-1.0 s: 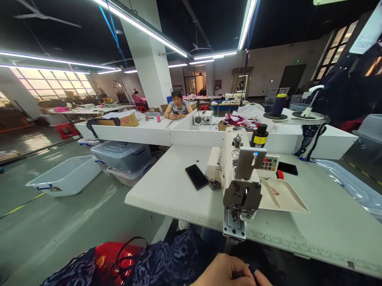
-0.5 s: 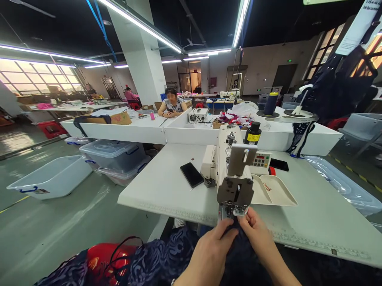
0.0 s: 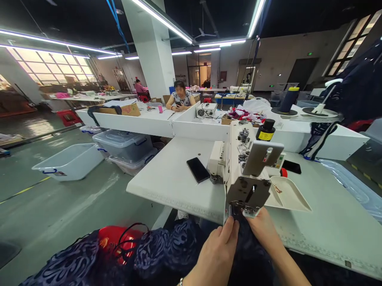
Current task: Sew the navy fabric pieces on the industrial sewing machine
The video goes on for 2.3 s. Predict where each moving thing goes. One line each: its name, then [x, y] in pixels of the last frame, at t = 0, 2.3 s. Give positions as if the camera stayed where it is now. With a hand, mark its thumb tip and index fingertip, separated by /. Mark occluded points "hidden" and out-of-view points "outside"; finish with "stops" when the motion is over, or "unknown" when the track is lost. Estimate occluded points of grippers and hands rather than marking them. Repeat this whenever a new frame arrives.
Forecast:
navy patterned lace garment: [248, 256] [233, 258]
left hand: [224, 241]/[236, 224] [220, 239]/[221, 240]
right hand: [242, 204]/[235, 194] [253, 237]/[250, 243]

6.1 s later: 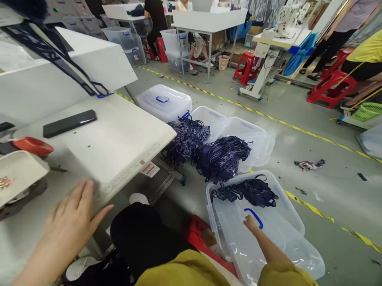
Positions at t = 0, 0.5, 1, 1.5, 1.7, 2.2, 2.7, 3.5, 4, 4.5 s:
bundle of navy lace garments: [248, 192] [253, 180] [242, 184] [220, 209] [201, 223] hidden hidden hidden hidden hidden

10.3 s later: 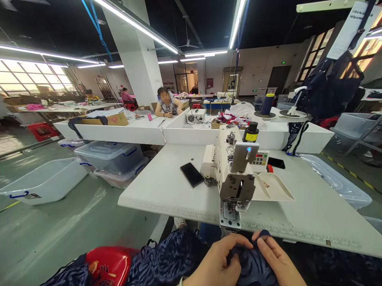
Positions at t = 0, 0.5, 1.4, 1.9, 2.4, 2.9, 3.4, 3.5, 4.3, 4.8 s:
navy patterned lace garment: [252, 264] [243, 251] [241, 242] [243, 243] [225, 266] [192, 259] [247, 275] [240, 267] [250, 272] [246, 283]
left hand: [236, 259]/[252, 248] [216, 244]/[234, 224] [228, 240]/[235, 216] [234, 236]/[234, 220] [214, 237]/[215, 243] [182, 213]/[178, 214] outside/[243, 263] outside outside/[245, 270] [243, 255]/[244, 241]
right hand: [256, 241]/[249, 240] [237, 204]/[232, 202] [232, 199]/[227, 195] [237, 202]/[231, 196] [249, 275]/[246, 239] [225, 281]/[218, 266] [252, 247]/[251, 261] [251, 244]/[250, 261] outside/[247, 261] [243, 269]/outside

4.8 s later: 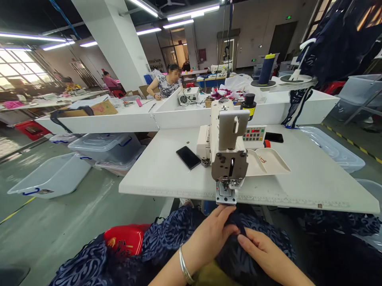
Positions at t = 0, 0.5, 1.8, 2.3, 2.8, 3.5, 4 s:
navy patterned lace garment: [239, 250] [239, 240] [237, 223] [229, 225] [156, 218] [176, 222] [176, 222]
navy patterned lace garment: hidden hidden hidden hidden hidden [241, 244] [244, 234]
left hand: [237, 226]/[238, 214] [234, 226]/[226, 227] [224, 209]/[229, 196] [236, 255]/[215, 213] [140, 229]/[153, 203] [233, 234]/[232, 236] [245, 225]/[246, 229]
right hand: [237, 237]/[235, 250] [244, 206]/[240, 197] [231, 178]/[224, 169] [243, 219]/[240, 216] [237, 222]/[232, 226] [253, 244]/[243, 236] [251, 219]/[242, 213]

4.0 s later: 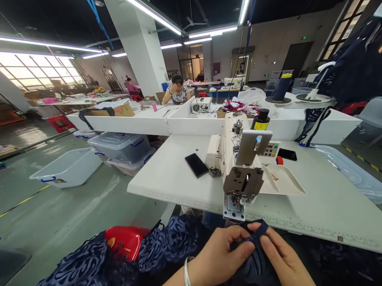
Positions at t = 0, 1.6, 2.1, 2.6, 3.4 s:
navy patterned lace garment: [254, 258] [244, 233] [232, 242] [262, 270] [238, 247]
left hand: [256, 247]/[256, 253] [234, 226]/[235, 210] unknown
right hand: [263, 242]/[252, 233] [249, 209]/[241, 204] [257, 260]/[252, 252] [262, 244]/[257, 251] [246, 206]/[245, 209]

